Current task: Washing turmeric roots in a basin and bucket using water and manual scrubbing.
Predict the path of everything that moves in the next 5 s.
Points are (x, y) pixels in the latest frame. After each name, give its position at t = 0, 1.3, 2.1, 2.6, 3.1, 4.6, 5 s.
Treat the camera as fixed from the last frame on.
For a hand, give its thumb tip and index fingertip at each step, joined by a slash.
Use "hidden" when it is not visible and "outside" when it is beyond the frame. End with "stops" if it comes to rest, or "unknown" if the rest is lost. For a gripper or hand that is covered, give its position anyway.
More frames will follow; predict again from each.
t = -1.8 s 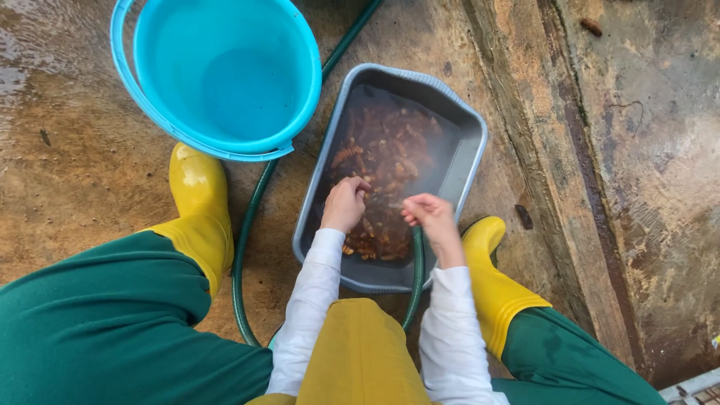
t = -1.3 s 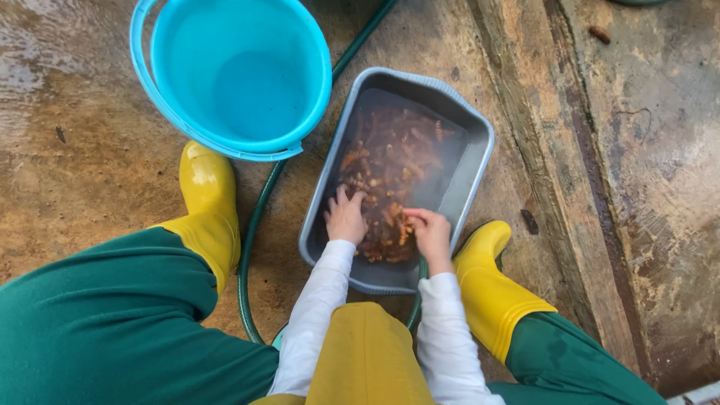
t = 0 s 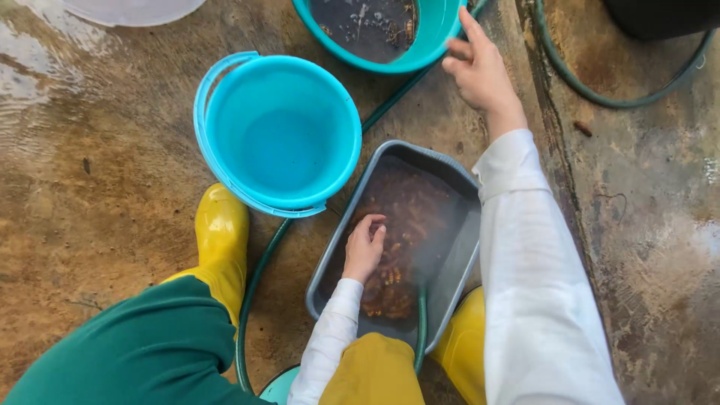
handful of turmeric roots: hidden (383, 245) (395, 251) (398, 253) (408, 256) (296, 120) (296, 120)
left hand: (384, 228)/(383, 218) (374, 247)/(373, 231) (381, 239)/(379, 236) (393, 248)/(396, 234) (408, 241)/(417, 233) (372, 231)/(367, 215) (370, 243)/(353, 231)
right hand: (447, 68)/(463, 9) (403, 257)/(407, 246) (416, 268)/(415, 252) (410, 270)/(414, 252) (420, 271)/(422, 250) (365, 254)/(382, 234) (368, 256)/(369, 247)

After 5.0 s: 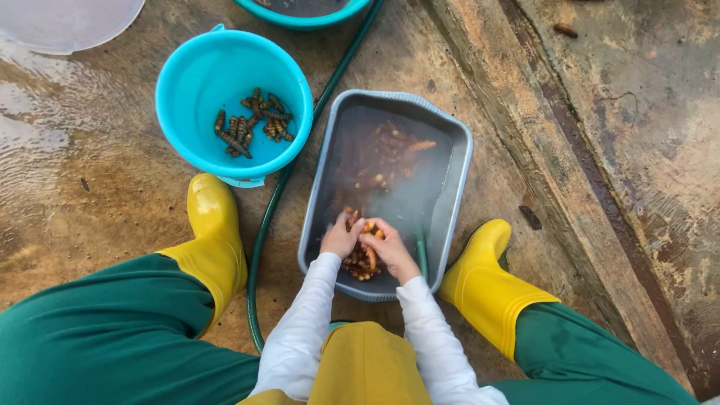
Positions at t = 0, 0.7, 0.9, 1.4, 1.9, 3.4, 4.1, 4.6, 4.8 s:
handful of turmeric roots: (361, 245) (343, 159) (254, 94) hidden hidden hidden hidden hidden hidden
handful of turmeric roots: hidden hidden hidden hidden hidden hidden (362, 202) (380, 175) (338, 112)
left hand: (364, 222)/(348, 214) (329, 143)/(317, 131) (248, 93)/(213, 61) (355, 199)/(349, 190) (361, 219)/(355, 215) (357, 198)/(356, 189) (353, 200)/(353, 202) (370, 168)/(363, 165) (324, 110)/(316, 106)
right hand: (361, 235)/(362, 225) (348, 151)/(343, 136) (296, 78)/(304, 59) (376, 226)/(396, 209) (357, 230)/(359, 222) (385, 159)/(403, 136) (361, 213)/(368, 190) (376, 180)/(376, 163) (332, 127)/(332, 99)

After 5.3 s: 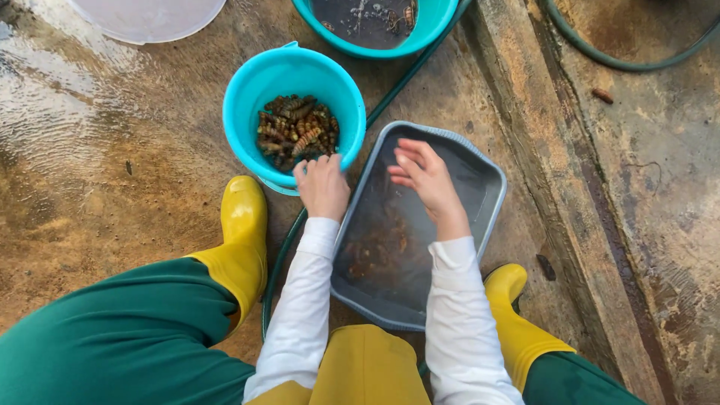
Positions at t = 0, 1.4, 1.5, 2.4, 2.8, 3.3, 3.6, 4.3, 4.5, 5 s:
blue plastic bucket: (295, 117) (291, 115) (289, 114) (307, 126) stops
handful of turmeric roots: hidden (384, 235) (380, 197) hidden hidden hidden hidden hidden hidden hidden
handful of turmeric roots: hidden hidden hidden hidden (399, 234) (412, 244) (423, 232) hidden hidden hidden
left hand: (339, 170)/(334, 153) (319, 177)/(318, 172) (323, 174)/(318, 174) (395, 259)/(390, 222) (396, 252)/(393, 230) (398, 225)/(407, 232) (407, 209)/(416, 218) (379, 158)/(374, 160) (410, 209)/(407, 201) (398, 239)/(382, 230)
right hand: (402, 157)/(401, 143) (379, 230)/(377, 226) (377, 194)/(374, 189) (398, 214)/(406, 188) (396, 233)/(399, 227) (426, 237)/(422, 229) (436, 224)/(432, 214) (426, 182)/(432, 166) (426, 219)/(436, 198) (397, 243)/(400, 236)

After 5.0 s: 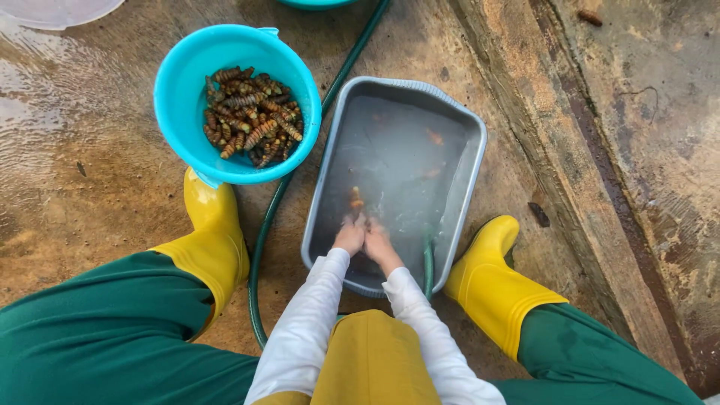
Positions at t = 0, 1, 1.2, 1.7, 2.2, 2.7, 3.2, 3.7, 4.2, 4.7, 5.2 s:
green garden hose: (429, 270) (429, 270) (429, 270) (407, 325) (439, 332) (430, 301) stops
left hand: (362, 219)/(346, 210) (210, 106)/(159, 83) (271, 139)/(253, 126) (341, 206)/(335, 201) (349, 234)/(344, 214) (344, 247)/(345, 234) (352, 208)/(354, 210) (251, 146)/(234, 121) (309, 208)/(312, 206) (323, 213)/(325, 204) (338, 237)/(332, 239)
right hand: (360, 225)/(363, 217) (307, 121)/(320, 73) (409, 213)/(422, 200) (408, 283)/(414, 254) (452, 254)/(459, 237) (371, 258)/(375, 253) (372, 218)/(367, 216) (356, 136)/(352, 118) (339, 165)/(355, 141) (320, 238)/(321, 224) (331, 270)/(332, 260)

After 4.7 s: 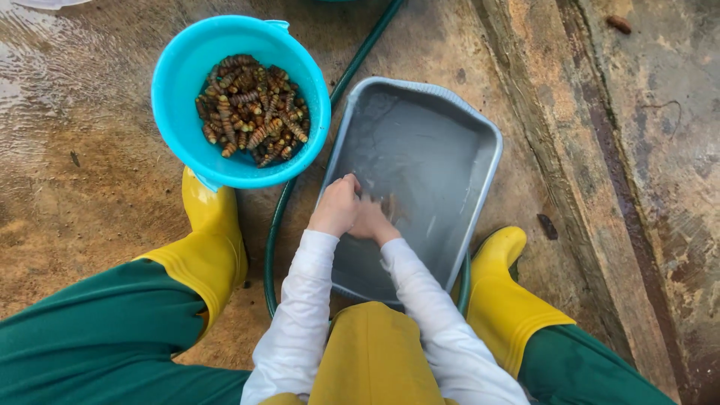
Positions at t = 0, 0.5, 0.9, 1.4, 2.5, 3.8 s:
small turmeric pieces: hidden hidden (401, 237) (329, 128) hidden hidden
left hand: (352, 195)/(354, 187) (359, 221)/(352, 223) (363, 241)/(360, 234) (367, 189)/(360, 192) (381, 225)/(379, 211) (336, 92)/(321, 74)
right hand: (342, 221)/(342, 207) (348, 253)/(349, 243) (394, 237)/(392, 232) (332, 133)/(331, 114) (402, 228)/(405, 206) (423, 87)/(426, 66)

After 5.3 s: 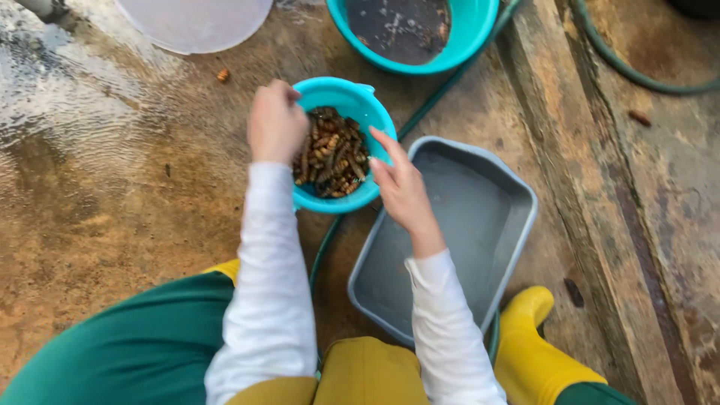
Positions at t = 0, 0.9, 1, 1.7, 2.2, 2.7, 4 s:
single turmeric root: (224, 75) (182, 30) outside hidden hidden hidden hidden
left hand: (294, 108)/(294, 99) (180, 45)/(179, 34) (181, 4)/outside (389, 219)/(386, 218) (376, 264)/(380, 241) (374, 290)/(379, 270) (369, 287)/(375, 277)
right hand: (375, 161)/(375, 135) (474, 222)/(479, 213) (474, 224)/(479, 215) (387, 196)/(385, 181) (384, 264)/(387, 261) (402, 289)/(399, 282) (415, 263)/(417, 260)

